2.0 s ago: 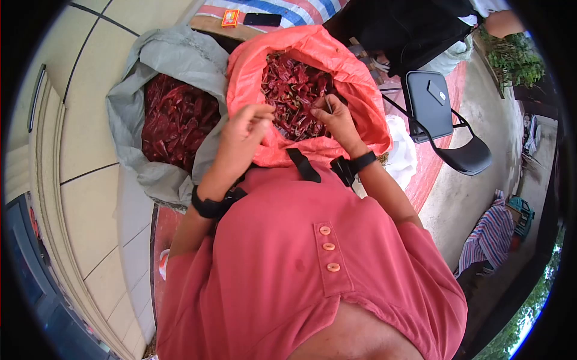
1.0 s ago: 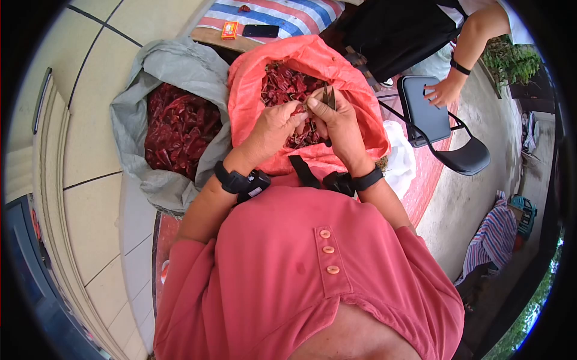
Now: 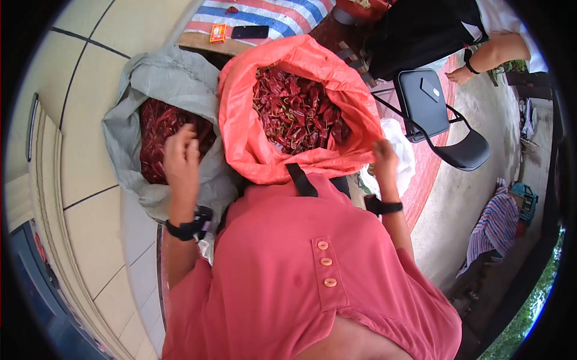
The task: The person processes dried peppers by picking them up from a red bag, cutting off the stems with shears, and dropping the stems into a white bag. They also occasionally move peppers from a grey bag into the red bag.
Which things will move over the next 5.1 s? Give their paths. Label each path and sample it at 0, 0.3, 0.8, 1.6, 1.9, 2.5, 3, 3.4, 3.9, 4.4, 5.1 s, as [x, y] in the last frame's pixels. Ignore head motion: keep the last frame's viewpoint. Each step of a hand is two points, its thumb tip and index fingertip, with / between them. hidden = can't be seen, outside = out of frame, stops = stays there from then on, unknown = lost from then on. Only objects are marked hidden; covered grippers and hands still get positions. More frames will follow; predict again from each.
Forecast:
small blue-handled shears: [359, 127] [358, 131] [356, 136] [312, 137] [324, 131] [323, 138] [311, 140] [318, 144] [399, 162] [377, 150] [335, 130]
bunch of dried red peppers: hidden hidden [321, 119] [295, 133] [299, 139] [295, 145] [296, 156] [302, 166] [189, 139] hidden hidden
left hand: [196, 142]/[192, 128] [273, 159]/[280, 147] [297, 145]/[297, 132] [308, 137]/[306, 129] [312, 143]/[311, 145] [305, 151]/[306, 154] [304, 171]/[294, 170] [305, 176]/[301, 169] [198, 142]/[186, 129] [227, 147]/[231, 136] [282, 141]/[293, 119]
right hand: [372, 146]/[374, 143] [305, 129]/[301, 124] [342, 132]/[336, 129] [300, 134]/[296, 126] [303, 128]/[303, 129] [305, 133]/[302, 136] [293, 143]/[299, 147] [304, 133]/[302, 140] [393, 160]/[397, 154] [309, 131]/[307, 127] [322, 122]/[314, 123]

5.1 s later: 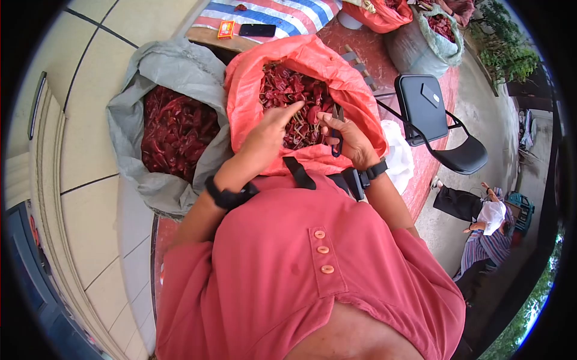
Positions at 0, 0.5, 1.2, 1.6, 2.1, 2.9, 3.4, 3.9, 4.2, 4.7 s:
small blue-handled shears: [338, 124] [350, 123] [323, 110] [377, 130] [370, 130] [358, 129] [345, 107] [325, 103] [344, 91] [342, 115]
dried red pepper: [314, 114] [308, 119] [299, 123] [268, 127] hidden hidden hidden hidden hidden hidden
cluster of long-stemmed red peppers: hidden hidden hidden hidden hidden [331, 103] [308, 112] [301, 106] [316, 103] [304, 118]
left hand: [287, 130]/[299, 110] [309, 124]/[313, 118] [306, 134]/[306, 128] [267, 134]/[274, 118] [212, 131]/[211, 113] [307, 116]/[310, 105] [318, 118]/[318, 102] [312, 108]/[308, 102] [322, 108]/[319, 102] [311, 135]/[309, 125]
right hand: [326, 116]/[318, 117] [332, 124]/[326, 111] [311, 114]/[311, 118] [368, 126]/[368, 126] [347, 126]/[345, 118] [350, 122]/[337, 119] [325, 111]/[321, 97] [310, 100]/[312, 95] [327, 87]/[327, 94] [335, 85]/[331, 96]

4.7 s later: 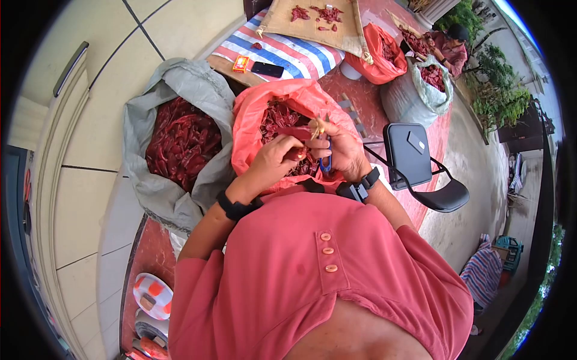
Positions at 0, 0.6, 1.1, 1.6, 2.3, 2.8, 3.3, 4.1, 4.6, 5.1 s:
small blue-handled shears: [325, 140] [334, 125] [326, 115] [355, 117] [393, 175] [370, 159] [332, 135] [331, 134] [326, 137] [316, 148]
dried red pepper: hidden hidden hidden hidden hidden hidden [306, 140] [304, 137] [305, 148] [302, 156]
left hand: [300, 154]/[299, 146] [302, 141]/[295, 127] [308, 144]/[308, 136] [296, 149]/[307, 131] [228, 156]/[224, 149] [247, 174]/[250, 171] [281, 164]/[281, 131] [304, 136]/[314, 137] [304, 139]/[308, 149] [301, 150]/[306, 150]
right hand: [322, 117]/[318, 124] [323, 117]/[313, 120] [309, 119]/[304, 122] [344, 125]/[342, 129] [387, 176]/[387, 176] [295, 156]/[294, 153] [320, 130]/[319, 143] [312, 134]/[311, 130] [312, 133]/[310, 136] [312, 135]/[308, 139]

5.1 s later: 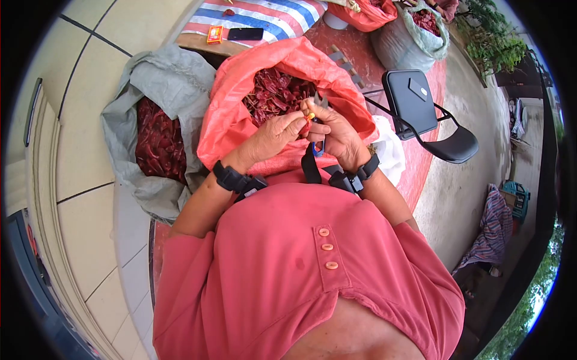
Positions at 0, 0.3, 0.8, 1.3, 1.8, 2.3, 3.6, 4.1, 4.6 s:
small blue-handled shears: [320, 117] [331, 108] [322, 108] [314, 108] [308, 108] [318, 101] [394, 133] [328, 129] [313, 129]
dried red pepper: [304, 128] [304, 127] [285, 144] [272, 157] [268, 128] [284, 112] [275, 119] [276, 117] [278, 123]
slender dried red pepper: hidden hidden hidden hidden [296, 113] [294, 114] [290, 136] stops
left hand: [302, 122]/[307, 119] [304, 125]/[308, 122] [280, 152]/[274, 146] [272, 164]/[263, 160] [272, 131]/[266, 129] [294, 115]/[292, 103] [286, 124]/[293, 120] [288, 119]/[294, 120] [294, 124]/[297, 126]
right hand: [312, 102]/[308, 108] [326, 96]/[322, 100] [391, 142]/[395, 137] [290, 136]/[284, 132] [299, 109]/[298, 108] [302, 102]/[300, 101] [388, 127]/[386, 124] [323, 138]/[322, 117] [307, 141]/[307, 118]

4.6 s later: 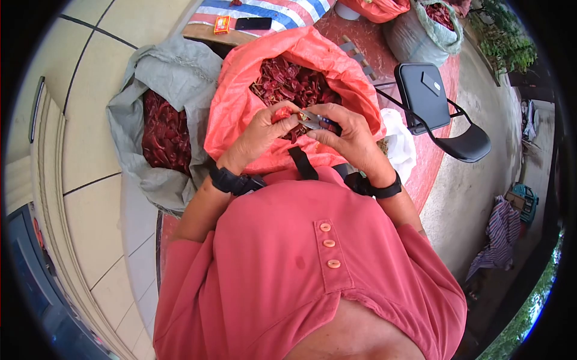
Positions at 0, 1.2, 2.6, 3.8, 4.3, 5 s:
small blue-handled shears: [317, 122] [303, 114] [307, 95] [323, 122] [305, 121] [310, 126]
dried red pepper: [281, 115] [265, 123] [267, 107] [270, 107] [266, 113] [271, 116]
slender dried red pepper: [294, 130] [267, 147] hidden [274, 133] [271, 140] [274, 144]
dried red pepper: hidden hidden [279, 104] [286, 113] [283, 120] [288, 125]
left hand: [298, 117]/[301, 119] [280, 123]/[276, 126] [285, 108]/[289, 105] [285, 110]/[291, 105] [286, 119]/[286, 114] [291, 122]/[294, 117]
right hand: [311, 135]/[311, 111] [302, 123]/[304, 115] [289, 97]/[289, 97] [328, 125]/[329, 120] [302, 130]/[312, 122] [306, 136]/[312, 127]

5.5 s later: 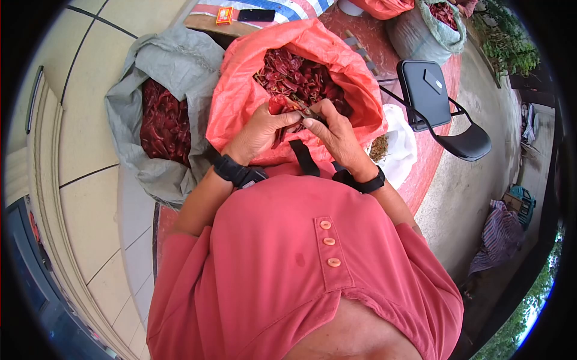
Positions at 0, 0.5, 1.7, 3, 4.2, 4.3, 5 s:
small blue-handled shears: [312, 114] [312, 109] [306, 91] [291, 89] hidden hidden hidden
dried red pepper: [276, 106] [279, 108] [255, 107] [147, 102] hidden hidden hidden
slender dried red pepper: [279, 136] [283, 135] [259, 128] [172, 119] hidden hidden hidden
dried red pepper: [292, 112] [295, 111] [262, 107] [164, 89] hidden hidden hidden
dried red pepper: hidden hidden hidden [283, 94] [306, 94] [304, 91] [294, 95]
left hand: [297, 112]/[302, 106] [301, 116]/[307, 106] [271, 110]/[270, 112] [166, 92]/[164, 87] [306, 104]/[307, 92] [305, 102]/[307, 92] [294, 100]/[293, 111]
right hand: [308, 121]/[312, 116] [307, 115]/[312, 108] [294, 96]/[296, 98] [286, 97]/[283, 93] [313, 93]/[308, 88] [310, 91]/[307, 87] [298, 80]/[297, 86]

